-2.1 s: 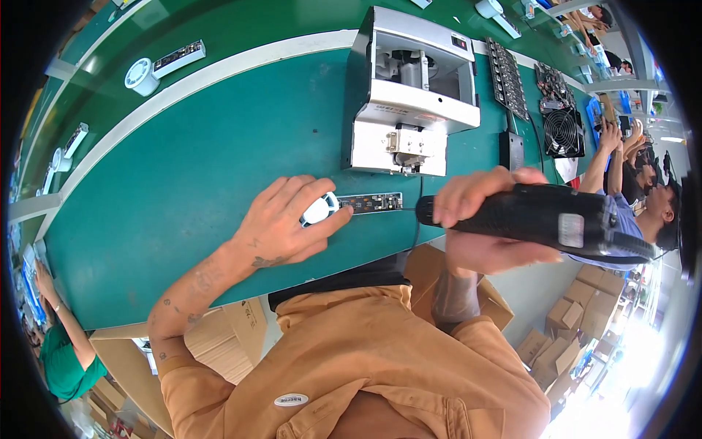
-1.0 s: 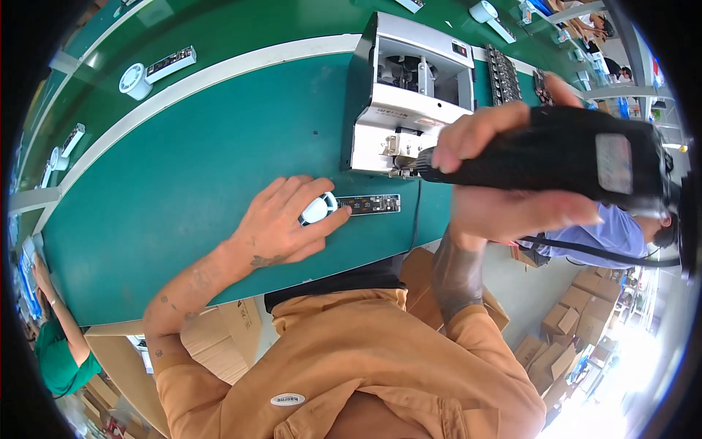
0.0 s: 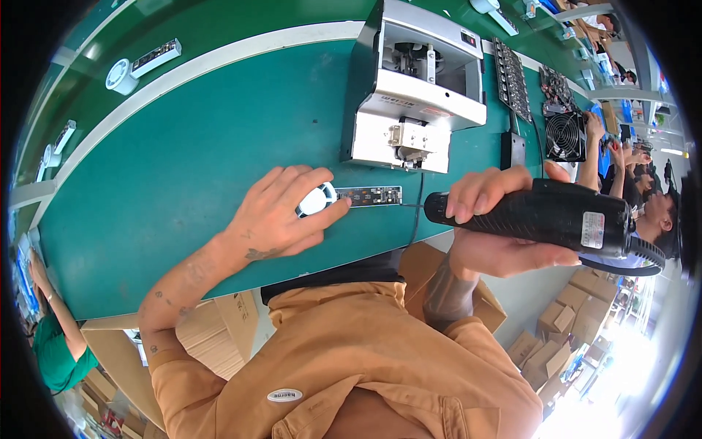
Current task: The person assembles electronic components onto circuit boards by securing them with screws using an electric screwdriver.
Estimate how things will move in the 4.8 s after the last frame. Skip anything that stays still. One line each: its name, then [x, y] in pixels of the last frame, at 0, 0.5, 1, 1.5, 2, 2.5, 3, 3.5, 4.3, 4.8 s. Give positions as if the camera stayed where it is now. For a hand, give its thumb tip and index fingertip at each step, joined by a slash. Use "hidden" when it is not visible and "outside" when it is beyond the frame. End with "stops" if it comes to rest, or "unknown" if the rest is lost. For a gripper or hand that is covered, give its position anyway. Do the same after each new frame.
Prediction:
black electric screwdriver: [532, 215] [532, 207] [534, 208] [575, 135] [539, 157] [534, 147] [577, 187] [571, 143] [561, 197] [557, 179]
pale blue handheld fan with exposed circuit board: [350, 198] [355, 194] [355, 189] [372, 187] [377, 185] [383, 183] [398, 184] [403, 183] [414, 180] [416, 175]
left hand: [311, 223]/[342, 205] [316, 219]/[350, 199] [315, 214]/[351, 194] [334, 215]/[366, 163] [338, 210]/[368, 152] [349, 209]/[377, 153] [356, 209]/[394, 154] [362, 206]/[402, 154] [374, 204]/[417, 145] [375, 200]/[415, 149]
right hand: [576, 273]/[555, 150] [573, 261]/[552, 150] [561, 263]/[539, 154] [632, 208]/[553, 50] [587, 224]/[529, 78] [566, 219]/[461, 86] [622, 248]/[605, 140] [620, 191]/[555, 78] [575, 266]/[556, 129] [598, 248]/[561, 107]

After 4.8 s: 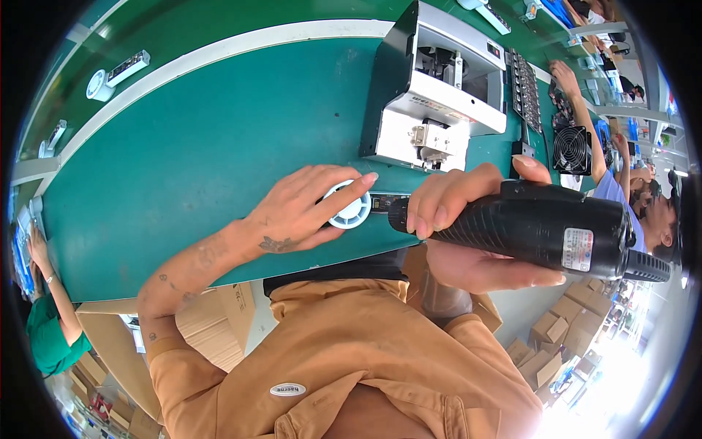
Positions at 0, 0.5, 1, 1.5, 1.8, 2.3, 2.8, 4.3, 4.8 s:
black electric screwdriver: [516, 225] [514, 218] [535, 215] [577, 199] [556, 133] [510, 181] [510, 199] [488, 179] [491, 182]
pale blue handheld fan with exposed circuit board: [374, 203] [371, 197] [368, 190] [373, 188] [377, 185] [372, 180] [381, 179] outside outside
left hand: [335, 224]/[371, 178] [332, 219]/[369, 168] [330, 214]/[361, 162] [330, 212]/[363, 160] [333, 209]/[368, 157] [334, 206]/[369, 152] [343, 204]/[377, 148] outside outside
right hand: [560, 306]/[530, 138] [564, 286]/[538, 142] [589, 299]/[608, 167] [625, 301]/[643, 183] [610, 197]/[546, 59] [564, 247]/[523, 105] [528, 241]/[501, 129] [521, 177]/[492, 152] [524, 182]/[495, 155]

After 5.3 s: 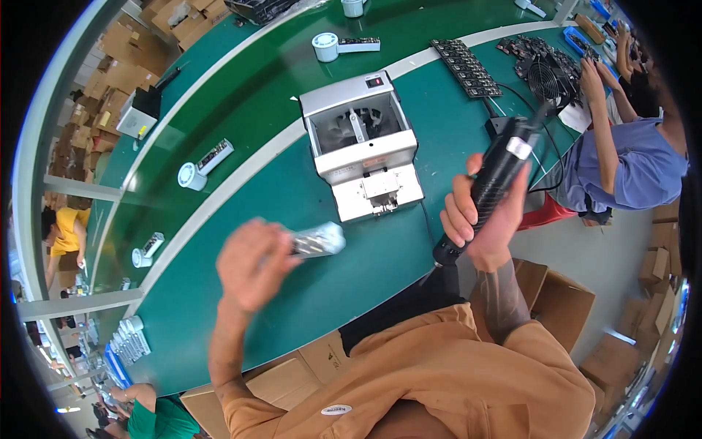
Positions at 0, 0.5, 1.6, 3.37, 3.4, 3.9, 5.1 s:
black electric screwdriver: [487, 187] [431, 160] [472, 203] [498, 220] [499, 218] [560, 154] [577, 129]
pale blue handheld fan with exposed circuit board: [298, 244] [357, 257] [369, 256] [388, 244] [389, 244] [400, 232] [405, 231]
left hand: [294, 251]/[288, 235] [364, 270]/[364, 250] [373, 267]/[375, 247] [389, 255]/[390, 233] [389, 255]/[391, 233] [401, 260]/[390, 218] [389, 263]/[375, 225]
right hand: [530, 163]/[474, 161] [471, 232]/[377, 123] [532, 241]/[426, 171] [477, 269]/[449, 199] [478, 267]/[449, 198] [638, 186]/[525, 80] [640, 208]/[579, 56]

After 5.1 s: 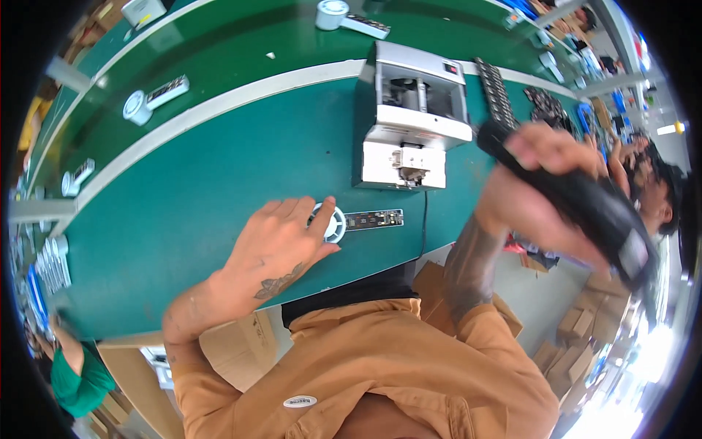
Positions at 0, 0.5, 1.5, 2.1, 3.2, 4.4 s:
black electric screwdriver: [570, 198] [524, 144] [528, 168] [458, 145] [565, 172] [502, 184]
pale blue handheld fan with exposed circuit board: [355, 222] [360, 219] [373, 215] [360, 215] [377, 216] [382, 215]
left hand: [329, 250]/[327, 206] [333, 247]/[331, 202] [344, 244]/[349, 198] [335, 242]/[336, 197] [348, 244]/[355, 198] [357, 243]/[364, 196]
right hand: [599, 282]/[603, 145] [585, 192]/[499, 81] [587, 214]/[496, 99] [516, 204]/[381, 113] [612, 245]/[558, 91] [553, 227]/[438, 130]

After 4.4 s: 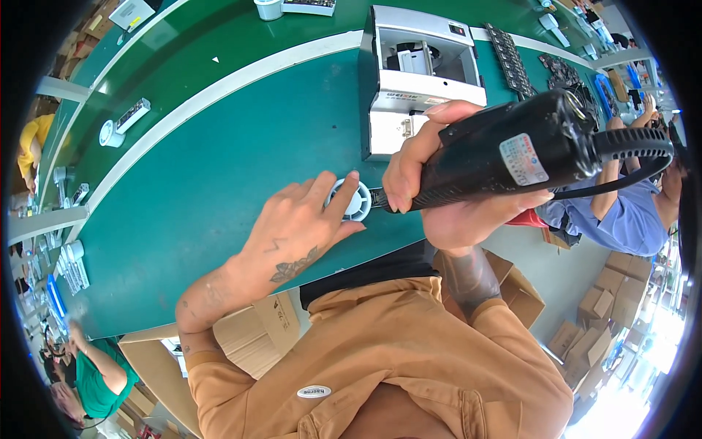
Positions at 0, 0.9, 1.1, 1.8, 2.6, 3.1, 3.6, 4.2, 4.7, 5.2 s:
black electric screwdriver: [494, 156] [545, 91] [547, 130] [503, 166] [529, 165] [497, 161] [504, 164] [544, 94] [546, 145] [536, 138]
pale blue handheld fan with exposed circuit board: [374, 199] [384, 191] [387, 190] [390, 189] [275, 125] [187, 76] stops
pale blue handheld fan with exposed circuit board: [294, 7] [294, 7] [294, 7] [294, 7] [294, 7] [294, 7] [328, 24] [422, 185] [396, 178] [401, 180]
left hand: [349, 231]/[350, 181] [356, 226]/[353, 177] [358, 223]/[357, 174] [365, 222]/[365, 173] [254, 150]/[251, 111] [239, 47]/[225, 10] [234, 81]/[238, 46] [359, 213]/[356, 175] [380, 215]/[395, 183] [383, 214]/[398, 185]
right hand: [561, 209]/[413, 100] [617, 162]/[500, 33] [616, 195]/[512, 56] [555, 239]/[429, 109] [566, 167]/[533, 130] [528, 149]/[498, 129] [537, 152]/[510, 142] [580, 129]/[501, 57] [595, 186]/[519, 98] [583, 173]/[508, 93]

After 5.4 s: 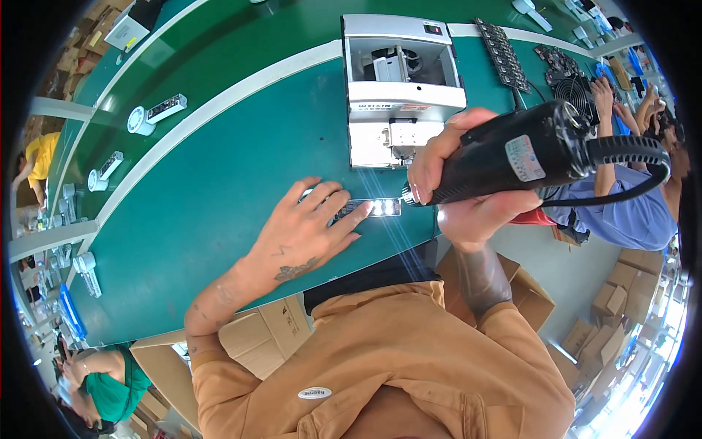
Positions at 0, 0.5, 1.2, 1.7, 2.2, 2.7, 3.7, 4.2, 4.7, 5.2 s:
black electric screwdriver: [499, 157] [552, 182] [530, 125] [608, 147] [536, 104] [518, 131] [514, 58] [475, 80] [462, 78] [447, 82]
pale blue handheld fan with exposed circuit board: [352, 209] [358, 208] [365, 204] [379, 195] [381, 186] [379, 182] [382, 171] [379, 171] [382, 169] [386, 167]
left hand: [351, 236]/[364, 209] [344, 222]/[368, 206] [351, 219]/[377, 199] [361, 213]/[390, 190] [368, 204]/[377, 179] [366, 199]/[377, 174] [377, 196]/[372, 147] [355, 208]/[344, 161] [359, 205]/[346, 154] [364, 201]/[356, 162]
right hand: [546, 215]/[451, 104] [609, 249]/[537, 125] [614, 176]/[490, 65] [655, 248]/[623, 126] [600, 155]/[494, 54] [576, 165]/[492, 86] [571, 89]/[474, 24] [539, 111]/[396, 54] [522, 102]/[395, 59] [489, 120]/[384, 81]

